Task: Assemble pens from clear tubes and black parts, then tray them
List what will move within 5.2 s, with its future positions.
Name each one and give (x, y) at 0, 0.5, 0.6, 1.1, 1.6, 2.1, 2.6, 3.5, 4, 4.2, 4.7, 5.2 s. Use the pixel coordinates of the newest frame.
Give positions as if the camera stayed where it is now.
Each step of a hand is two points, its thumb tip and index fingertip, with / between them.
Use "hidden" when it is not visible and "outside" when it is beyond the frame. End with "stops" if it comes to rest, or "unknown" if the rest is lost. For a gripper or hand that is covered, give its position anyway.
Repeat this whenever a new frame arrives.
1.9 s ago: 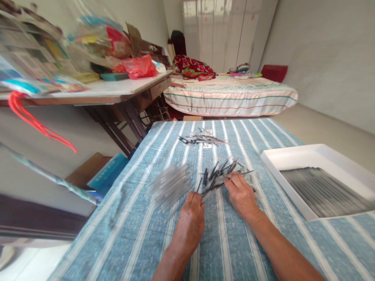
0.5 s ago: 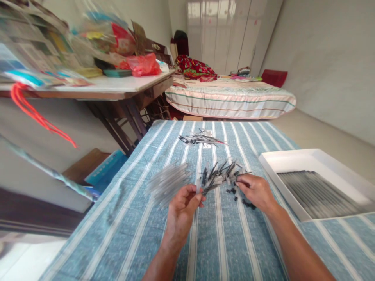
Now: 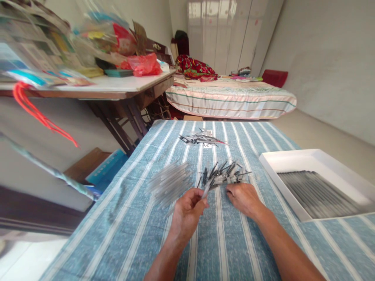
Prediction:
clear pen tube: (205, 193) (211, 198) (211, 199) (212, 201) (211, 202) (214, 207) (214, 208) (214, 209) (214, 210) (214, 209) (212, 207) (209, 203)
small black pen tip: hidden (222, 187) (221, 188) (218, 190) (217, 193) (219, 201) hidden hidden hidden hidden hidden (217, 195)
left hand: (207, 199)/(206, 198) (213, 205)/(211, 203) (213, 206)/(212, 204) (214, 207)/(212, 206) (215, 206)/(214, 207) (215, 211)/(215, 213) (214, 214)/(214, 216) (213, 214)/(214, 215) (214, 216)/(214, 216) (213, 215)/(214, 216) (211, 211)/(212, 215) (209, 209)/(208, 214)
right hand: (231, 192)/(230, 197) (225, 187)/(224, 186) (224, 187)/(223, 186) (221, 190)/(219, 188) (219, 193)/(217, 192) (221, 202)/(220, 202) (219, 203)/(219, 203) (218, 199)/(225, 210) (218, 201)/(224, 209) (218, 201)/(223, 208) (217, 200)/(224, 206) (228, 188)/(231, 195)

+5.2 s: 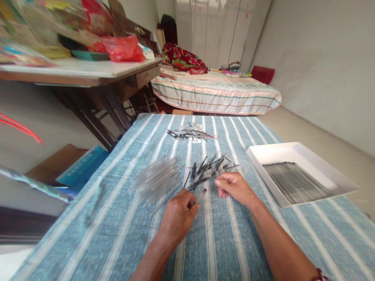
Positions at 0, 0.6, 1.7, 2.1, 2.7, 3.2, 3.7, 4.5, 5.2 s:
clear pen tube: (196, 199) (188, 201) (186, 193) (187, 194) (187, 193) (183, 190) (247, 159) (304, 173) hidden
small black pen tip: (204, 190) (186, 180) (162, 181) (164, 182) (162, 183) (163, 181) hidden hidden hidden
left hand: (197, 204)/(196, 209) (193, 195)/(187, 201) (183, 187)/(181, 186) (185, 187)/(183, 187) (184, 188)/(180, 189) (188, 187)/(184, 189) (190, 183)/(184, 180) (189, 184)/(187, 183) (165, 183)/(165, 181)
right hand: (216, 183)/(218, 189) (236, 179)/(240, 181) (209, 212)/(212, 208) (207, 212)/(211, 210) (201, 203)/(206, 204) (199, 202)/(205, 204) (257, 170)/(257, 174) (314, 177)/(315, 183) (299, 173)/(299, 176)

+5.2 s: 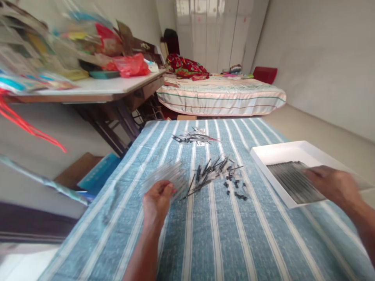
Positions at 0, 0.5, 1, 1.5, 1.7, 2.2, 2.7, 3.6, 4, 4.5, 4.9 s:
clear pen tube: hidden hidden hidden (184, 193) (184, 193) (193, 192) (202, 191) (205, 187) (205, 186) (203, 183) (201, 184)
black pen refill: hidden hidden hidden hidden hidden (205, 184) (204, 183) (213, 177) (212, 178) hidden hidden
left hand: (172, 184)/(172, 183) (182, 192)/(183, 194) (183, 191)/(184, 193) (187, 191)/(188, 193) (187, 190)/(189, 192) (196, 194)/(198, 185) (201, 196)/(204, 190) (204, 194)/(207, 192) (204, 194)/(207, 194) (202, 193)/(203, 190) (201, 193)/(199, 178)
right hand: (305, 172)/(305, 175) (221, 181)/(224, 188) (230, 180)/(231, 183) (223, 178)/(224, 177) (223, 176)/(222, 177) (213, 181)/(213, 186) (212, 172)/(214, 178) (225, 164)/(225, 171) (220, 168)/(220, 173) (219, 176)/(218, 177) (225, 185)/(227, 188)

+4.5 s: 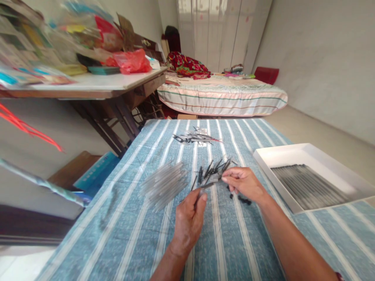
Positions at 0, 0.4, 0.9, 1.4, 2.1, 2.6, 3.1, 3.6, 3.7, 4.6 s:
clear pen tube: (206, 187) (204, 187) (208, 187) (210, 196) (211, 198) stops
small black pen tip: hidden hidden (216, 184) (214, 192) (213, 195) (214, 195) (214, 195) (213, 195) hidden hidden
left hand: (205, 198)/(207, 194) (204, 197)/(202, 181) (207, 200)/(209, 186) (211, 204)/(214, 195) (211, 205)/(217, 197) (212, 205)/(218, 198) (212, 206)/(215, 207) (210, 205)/(213, 203) stops
right hand: (222, 179)/(222, 180) (228, 188)/(229, 191) (222, 190)/(218, 185) (217, 193)/(214, 193) (217, 197)/(214, 199) (215, 201)/(212, 198) (213, 199)/(217, 204) (212, 201)/(214, 198) (212, 198)/(218, 202) (210, 198)/(214, 201)

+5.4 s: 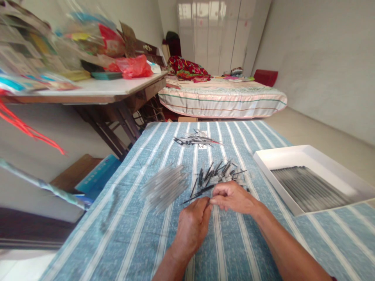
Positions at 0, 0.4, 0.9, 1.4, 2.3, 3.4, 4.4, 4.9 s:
clear pen tube: (209, 202) (210, 202) (210, 199) (209, 200) (199, 195) (184, 192) stops
small black pen tip: hidden hidden hidden hidden hidden (174, 184) (161, 187) (163, 186)
left hand: (210, 207)/(214, 207) (211, 208)/(215, 207) (209, 205)/(215, 209) (208, 205)/(211, 207) (205, 202)/(203, 206) (191, 191)/(190, 191) (182, 189)/(182, 191) (183, 189)/(184, 191)
right hand: (210, 200)/(218, 206) (211, 199)/(217, 206) (212, 196)/(219, 202) (211, 197)/(218, 204) (219, 184)/(227, 192) (226, 183)/(226, 182) (207, 203)/(209, 205) (206, 204)/(208, 205)

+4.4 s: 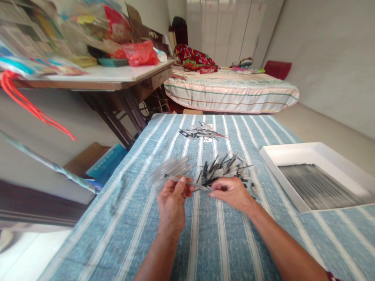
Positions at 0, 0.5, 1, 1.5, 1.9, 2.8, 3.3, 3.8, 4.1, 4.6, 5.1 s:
clear pen tube: (187, 183) (189, 183) (191, 184) (191, 185) (190, 180) (327, 168) (327, 175) hidden hidden hidden hidden
small black pen tip: (166, 176) (168, 175) (171, 177) (172, 178) (175, 173) (312, 155) hidden hidden hidden hidden hidden
left hand: (187, 179)/(186, 180) (188, 178)/(188, 181) (192, 179)/(191, 182) (194, 181)/(192, 183) (197, 179)/(194, 180) (211, 187)/(207, 184) (213, 188)/(209, 186) (186, 180)/(185, 179) (180, 183)/(182, 180) (183, 186)/(184, 189) (192, 187)/(193, 184)
right hand: (211, 194)/(213, 195) (210, 195)/(212, 195) (208, 194)/(212, 197) (209, 194)/(213, 198) (204, 190)/(205, 193) (339, 177)/(336, 181) (338, 179)/(339, 185) (276, 174)/(272, 177) (240, 176)/(236, 180) (241, 178)/(238, 179) (240, 180)/(236, 181)

